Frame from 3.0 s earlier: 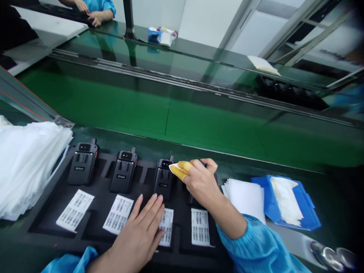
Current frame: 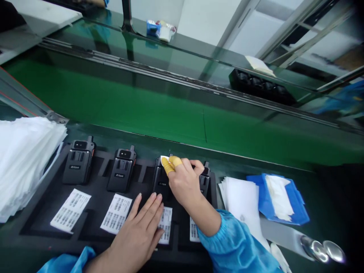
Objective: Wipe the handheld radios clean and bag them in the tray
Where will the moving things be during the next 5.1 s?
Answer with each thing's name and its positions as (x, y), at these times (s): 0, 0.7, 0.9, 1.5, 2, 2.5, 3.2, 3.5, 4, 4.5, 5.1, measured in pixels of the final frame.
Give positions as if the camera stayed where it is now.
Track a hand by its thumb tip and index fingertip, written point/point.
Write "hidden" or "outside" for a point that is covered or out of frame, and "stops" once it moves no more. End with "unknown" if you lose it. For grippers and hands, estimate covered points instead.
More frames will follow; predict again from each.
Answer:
small white wipe: (164, 159) (167, 160) (173, 160) (164, 184) (181, 184) (147, 166) (130, 159) (124, 154) (138, 154) (131, 160) (130, 154)
left hand: (163, 224)/(166, 206) (162, 225)/(166, 206) (163, 225)/(166, 206) (162, 228)/(165, 209) (163, 229)/(165, 210) (110, 224)/(119, 207) (110, 218)/(118, 200) stops
right hand: (175, 168)/(169, 171) (180, 169)/(174, 174) (185, 170)/(179, 178) (174, 192)/(166, 188) (190, 195)/(183, 201) (160, 177)/(154, 181) (139, 163)/(138, 170) (132, 159)/(130, 162) (144, 161)/(143, 170) (142, 164)/(135, 167) (139, 162)/(137, 171)

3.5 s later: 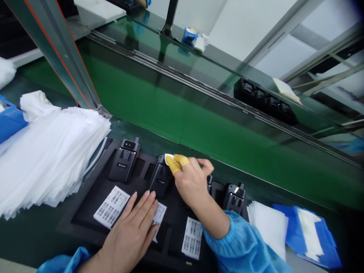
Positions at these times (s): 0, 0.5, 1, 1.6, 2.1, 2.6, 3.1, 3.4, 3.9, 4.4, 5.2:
small white wipe: (168, 158) (182, 160) (172, 164) (172, 158) (165, 180) (173, 185) (174, 160) (168, 159) (180, 156) (124, 147) (128, 144)
left hand: (153, 222)/(159, 204) (154, 221)/(160, 203) (154, 222)/(160, 204) (153, 222)/(160, 204) (156, 222)/(160, 204) (158, 225)/(160, 205) (156, 225)/(159, 205) (156, 223)/(159, 204) (150, 226)/(157, 207) (120, 211)/(122, 192) (122, 211)/(123, 191)
right hand: (178, 165)/(173, 167) (189, 169)/(184, 177) (184, 171)/(175, 173) (183, 169)/(177, 177) (175, 190)/(166, 186) (185, 197)/(178, 204) (185, 172)/(178, 173) (176, 171)/(170, 175) (191, 171)/(183, 173) (133, 152)/(130, 155) (138, 150)/(134, 153)

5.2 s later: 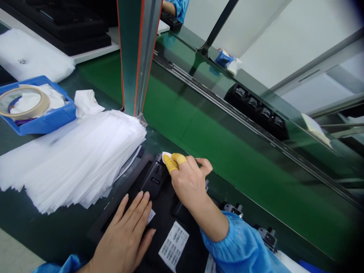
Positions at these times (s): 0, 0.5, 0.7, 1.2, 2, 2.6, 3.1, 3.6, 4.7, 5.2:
small white wipe: (166, 155) (176, 161) (165, 162) (182, 160) (170, 163) (170, 167) (160, 178) (161, 182) (198, 192) outside
left hand: (151, 227)/(154, 205) (153, 226)/(155, 206) (153, 227)/(155, 207) (153, 227)/(155, 205) (151, 227)/(154, 205) (151, 227)/(154, 205) (154, 228)/(154, 206) (154, 229)/(154, 206) (147, 225)/(146, 207) (146, 215)/(142, 194)
right hand: (177, 165)/(169, 166) (184, 171)/(178, 173) (174, 171)/(167, 172) (191, 168)/(184, 174) (179, 172)/(172, 173) (179, 172)/(174, 175) (171, 187)/(161, 181) (170, 195)/(161, 190) (210, 205)/(194, 200) outside

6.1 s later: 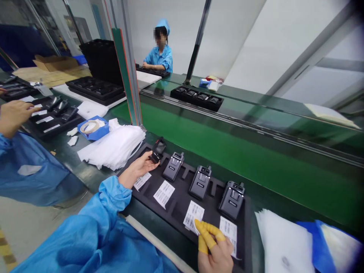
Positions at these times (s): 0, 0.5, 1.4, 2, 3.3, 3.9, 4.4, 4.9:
small white wipe: (196, 224) (202, 224) (244, 248) (244, 251) (283, 271) hidden hidden hidden
black handheld radio: (173, 166) (173, 166) (173, 166) (177, 160) (177, 155) stops
black handheld radio: (200, 182) (200, 182) (200, 182) (200, 182) (207, 170) (204, 170) stops
black handheld radio: (232, 200) (232, 200) (232, 200) (232, 200) (232, 200) (232, 200) (240, 192) (231, 184)
left hand: (154, 151)/(157, 154) (145, 152)/(148, 153) (180, 179)/(167, 157) (171, 160)/(175, 165) (209, 177)/(206, 174) (194, 178)/(203, 179) (196, 182)/(195, 177) (196, 189)/(191, 177)
right hand: (203, 235)/(199, 230) (210, 238)/(205, 232) (250, 266)/(244, 253) (250, 264)/(244, 250) outside (230, 207)/(253, 202) (230, 199)/(258, 201) (241, 197)/(236, 196)

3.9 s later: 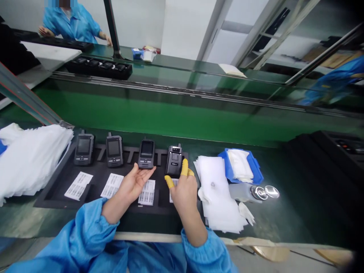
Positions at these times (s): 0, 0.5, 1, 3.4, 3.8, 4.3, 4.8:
small white wipe: hidden hidden hidden (251, 180) (174, 149) (172, 168) (176, 168)
black handheld radio: (175, 162) (177, 159) (169, 155) (173, 158) stops
left hand: (138, 164)/(147, 161) (140, 168)/(141, 163) (140, 174)/(136, 164) (119, 167)/(115, 150) (173, 204)/(174, 187) (178, 203)/(175, 182) (177, 200)/(175, 182)
right hand: (171, 175)/(185, 162) (169, 169)/(190, 160) (174, 164)/(174, 164) (254, 194)/(248, 190) (185, 150)/(174, 149) (179, 165)/(171, 167) (183, 167)/(179, 170)

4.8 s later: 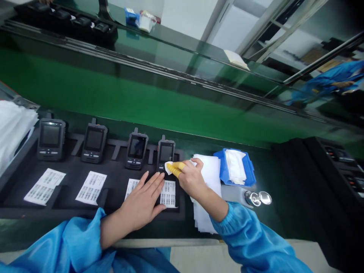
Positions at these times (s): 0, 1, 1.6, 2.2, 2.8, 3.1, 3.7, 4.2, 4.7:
small white wipe: (168, 168) (163, 151) (159, 182) (158, 174) (168, 161) (164, 173) (137, 155) (131, 152) (138, 143)
left hand: (167, 205)/(166, 183) (165, 203)/(166, 183) (156, 199)/(158, 198) (157, 200)/(159, 196) (165, 199)/(165, 183) (159, 202)/(159, 188) (133, 197)/(134, 180) stops
right hand: (177, 167)/(171, 170) (172, 154)/(165, 154) (166, 181)/(165, 184) (167, 172)/(165, 175) (177, 163)/(171, 166) (175, 176)/(167, 177) (143, 160)/(139, 161) (136, 158)/(133, 159) (145, 146)/(143, 150)

